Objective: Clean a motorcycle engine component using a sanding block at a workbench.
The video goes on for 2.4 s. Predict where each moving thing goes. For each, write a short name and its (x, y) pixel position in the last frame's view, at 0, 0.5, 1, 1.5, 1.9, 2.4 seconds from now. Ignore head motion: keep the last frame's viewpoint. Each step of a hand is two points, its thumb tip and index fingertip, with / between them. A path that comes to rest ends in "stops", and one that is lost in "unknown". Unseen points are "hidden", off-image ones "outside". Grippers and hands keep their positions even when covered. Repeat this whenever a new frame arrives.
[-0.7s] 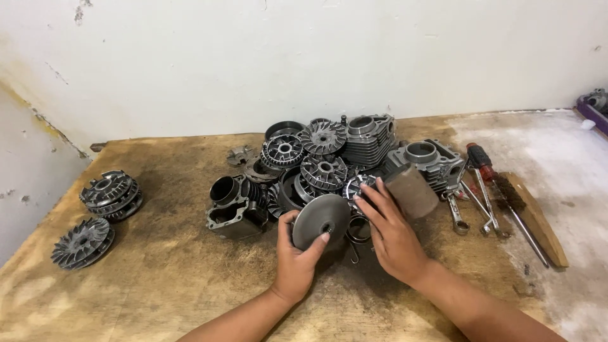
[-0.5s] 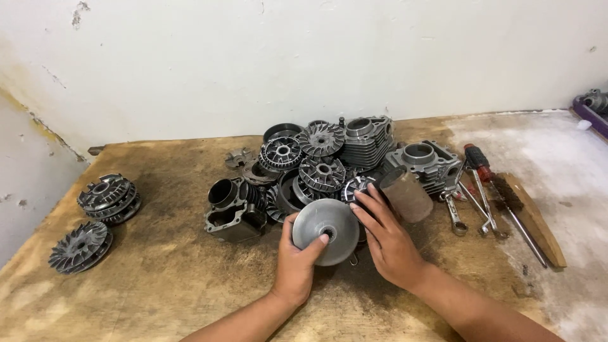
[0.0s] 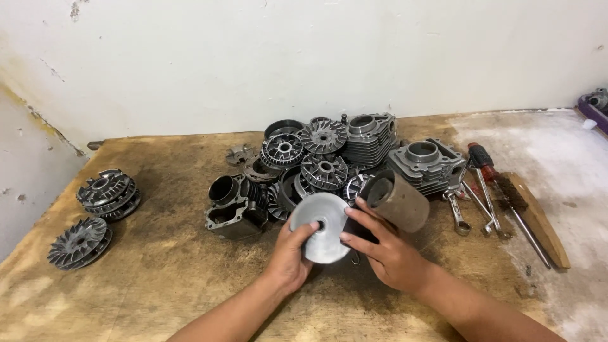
finned metal pulley disc: (321, 228) (296, 207) (304, 207) (317, 213) (333, 216) (330, 215)
brown cylindrical sanding block with black base: (393, 203) (375, 200) (367, 203) (362, 217) (368, 247) (364, 257)
left hand: (317, 229)/(309, 209) (285, 206)/(287, 195) (286, 212)/(291, 195) (313, 229)/(311, 208) (326, 236)/(329, 232) (323, 225)/(325, 226)
right hand: (362, 247)/(339, 237) (364, 248)/(335, 242) (357, 253)/(335, 234) (335, 273)/(334, 245) (356, 241)/(367, 192) (363, 230)/(359, 201)

